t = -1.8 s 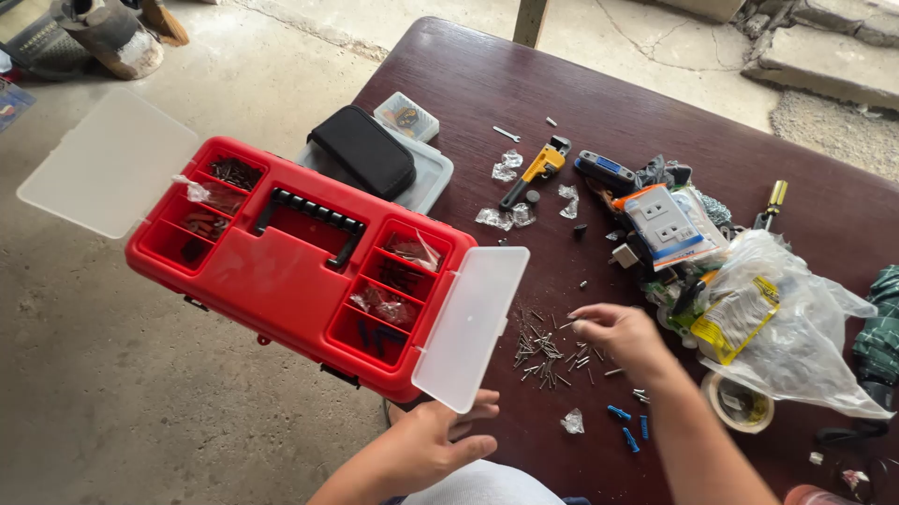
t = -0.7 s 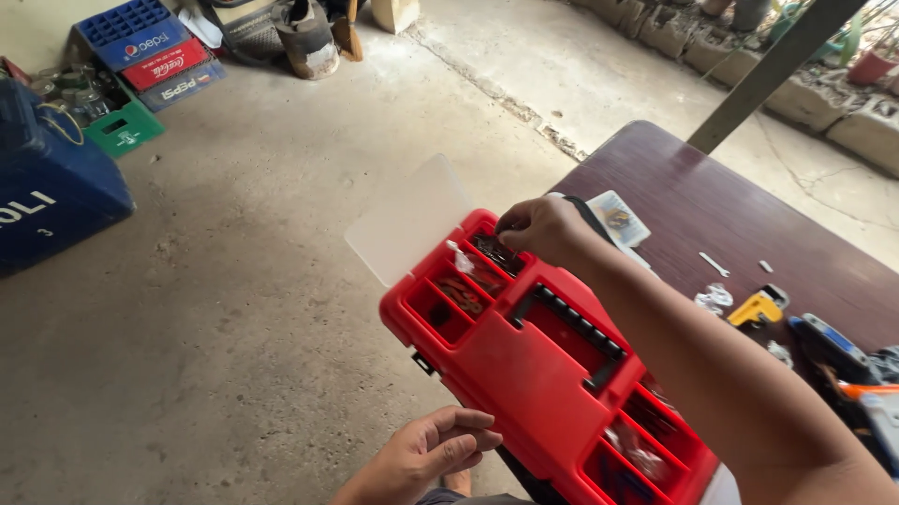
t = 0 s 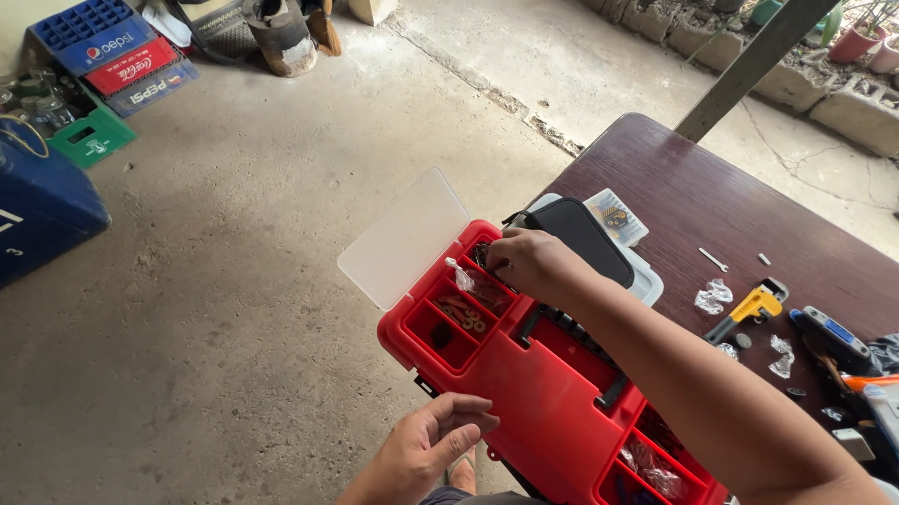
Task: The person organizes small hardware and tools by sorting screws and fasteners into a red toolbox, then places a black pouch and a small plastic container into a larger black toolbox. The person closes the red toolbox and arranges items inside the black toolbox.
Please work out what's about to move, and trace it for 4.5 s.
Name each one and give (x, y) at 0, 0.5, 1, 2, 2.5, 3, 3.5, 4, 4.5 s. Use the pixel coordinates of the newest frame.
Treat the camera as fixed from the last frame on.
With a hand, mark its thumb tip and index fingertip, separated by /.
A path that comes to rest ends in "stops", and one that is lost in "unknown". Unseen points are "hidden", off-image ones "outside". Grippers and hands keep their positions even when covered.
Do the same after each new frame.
small clear zip bag with red stripe: (709, 420) (709, 420) (709, 420) (679, 407) (719, 404) (728, 389) hidden hidden hidden
left hand: (477, 427)/(491, 408) (482, 441)/(497, 418) (514, 449)/(529, 426) (567, 453)/(580, 435) (581, 450)/(594, 434) (583, 449)/(597, 431) (585, 454)/(599, 434) (575, 453)/(590, 435) (562, 450)/(577, 430)
right hand: (501, 274)/(493, 269) (498, 272)/(489, 265) (670, 332)/(648, 331) (700, 446)/(707, 455) (754, 427)/(750, 423) (768, 422)/(761, 414) (673, 422)/(674, 416) (661, 408)/(673, 406) (657, 401)/(668, 397)

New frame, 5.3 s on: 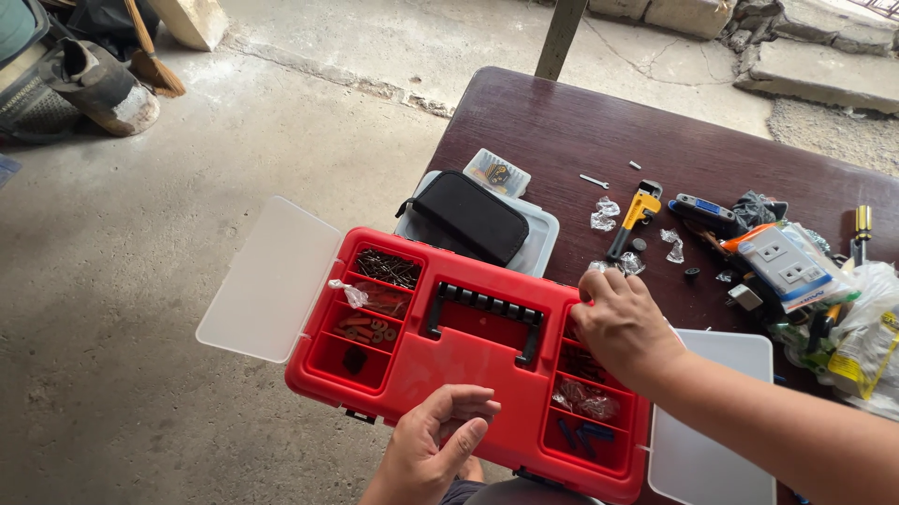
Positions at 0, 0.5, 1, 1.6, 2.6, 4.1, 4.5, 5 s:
left hand: (480, 424)/(491, 395) (484, 429)/(495, 400) (457, 433)/(465, 401) (408, 462)/(418, 429) outside (647, 417)/(643, 408) (649, 425)/(646, 415) (629, 437)/(623, 424)
right hand: (585, 316)/(594, 322) (585, 316)/(591, 322) (536, 301)/(539, 297) (389, 259)/(381, 251) (766, 397)/(754, 384) (730, 396)/(720, 374) (690, 376)/(675, 362) (652, 384)/(645, 376)

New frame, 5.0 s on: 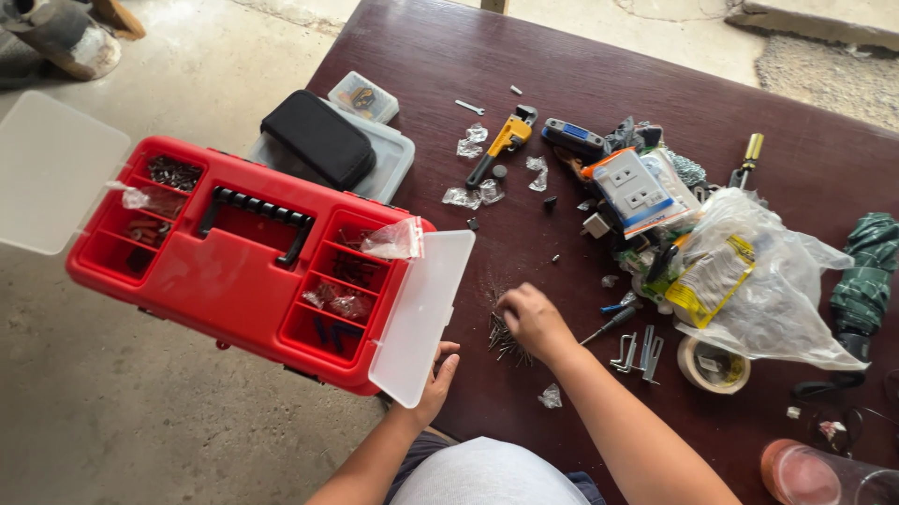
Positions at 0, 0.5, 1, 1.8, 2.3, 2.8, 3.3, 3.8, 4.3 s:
bunch of small metal screws: hidden hidden (513, 339) (509, 340) (509, 340) (508, 338) (523, 326) (546, 256) (258, 138)
left hand: (455, 357)/(459, 346) (450, 362)/(453, 350) (454, 361)/(459, 352) (447, 371)/(449, 355) (450, 370)/(455, 359) (444, 376)/(446, 359) (441, 376)/(436, 373) (399, 409)/(407, 400) (276, 398)/(299, 389)
right hand: (506, 314)/(501, 306) (497, 342)/(497, 337) (516, 350)/(538, 319) (528, 322)/(529, 320) (498, 352)/(518, 310) (516, 339)/(514, 328) (533, 329)/(529, 320) (561, 260)/(558, 245) (278, 139)/(279, 131)

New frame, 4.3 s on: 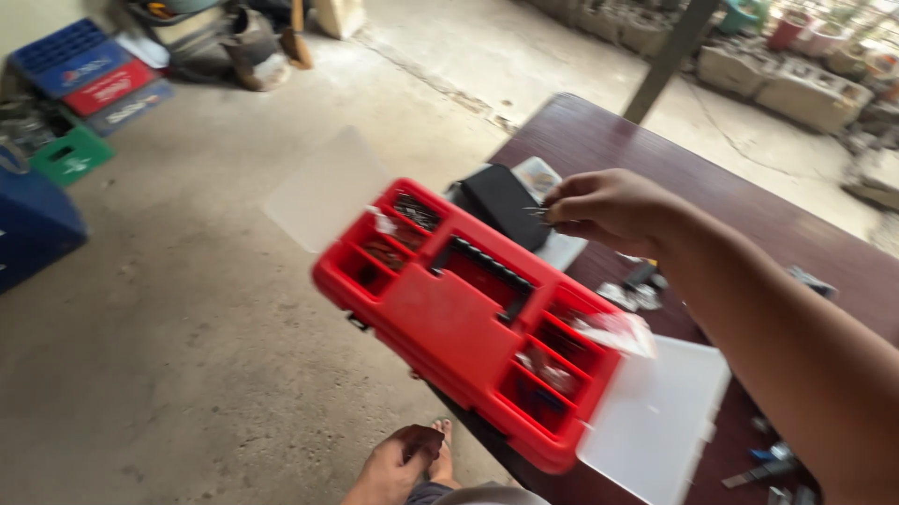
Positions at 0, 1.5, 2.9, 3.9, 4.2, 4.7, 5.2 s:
bunch of small metal screws: (539, 212) (413, 207) hidden hidden hidden hidden hidden
left hand: (434, 438)/(445, 434) (377, 382)/(387, 377) (377, 388)/(383, 381) (470, 446)/(474, 442) (546, 499)/(544, 492) outside outside
right hand: (550, 216)/(544, 208) (428, 209)/(414, 202) (446, 228)/(449, 225) (652, 252)/(634, 239) (700, 432)/(695, 414) (660, 440)/(659, 422) (651, 427)/(645, 408)

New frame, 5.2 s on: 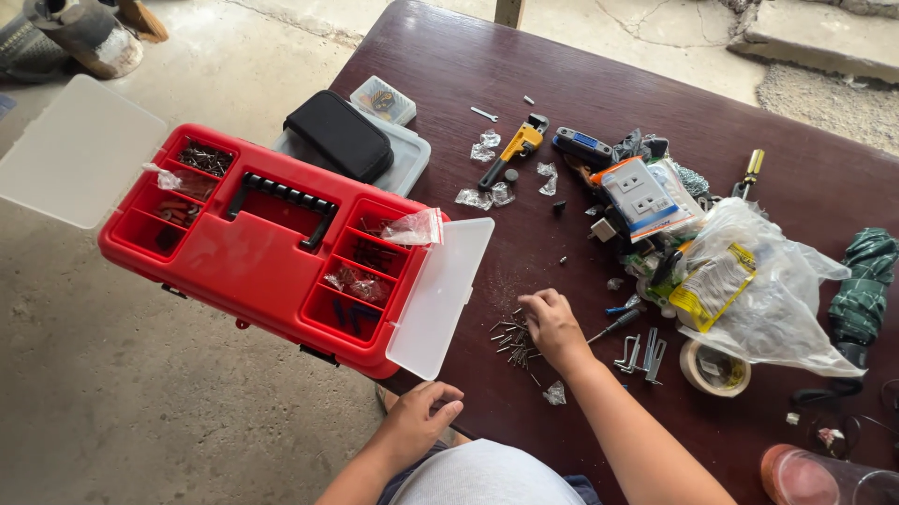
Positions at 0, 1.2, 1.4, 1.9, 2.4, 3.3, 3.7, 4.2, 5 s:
bunch of small metal screws: (515, 338) (513, 363) (512, 367) (522, 357) (523, 351) (563, 304) (459, 135) (170, 133) (171, 157)
left hand: (458, 404)/(464, 400) (456, 403)/(461, 398) (453, 404)/(457, 398) (460, 404)/(465, 400) (456, 405)/(461, 400) (426, 399)/(431, 394) (366, 397)/(371, 396) (267, 390)/(277, 387) (244, 376)/(256, 373)
right hand: (528, 316)/(520, 300) (493, 346)/(487, 331) (513, 365)/(512, 359) (511, 364)/(524, 340) (531, 361)/(527, 346) (579, 303)/(573, 288) (507, 140)/(500, 128) (227, 141)/(225, 133) (238, 157)/(223, 159)

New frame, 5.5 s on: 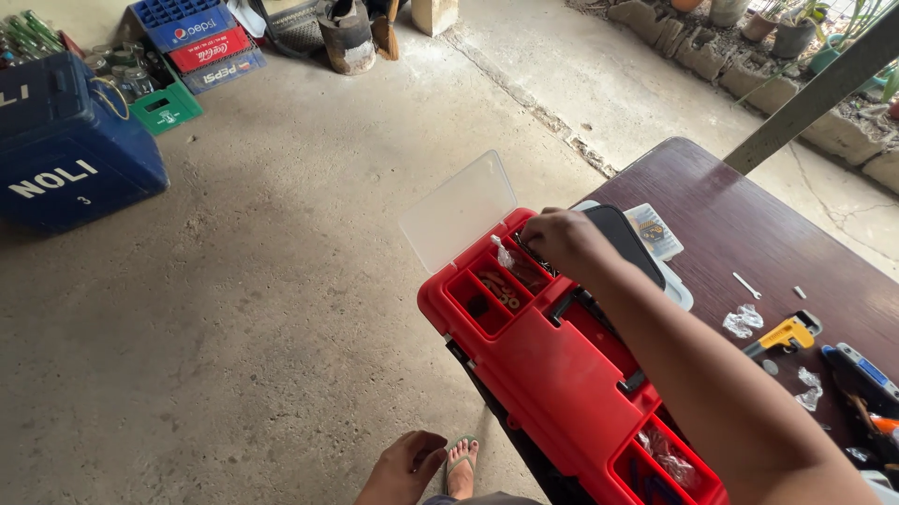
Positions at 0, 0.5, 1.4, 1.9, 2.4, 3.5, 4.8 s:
left hand: (442, 450)/(444, 445) (454, 459)/(458, 456) outside outside outside outside outside
right hand: (534, 243)/(524, 241) (531, 243)/(519, 235) outside outside outside outside (644, 297)/(642, 293)

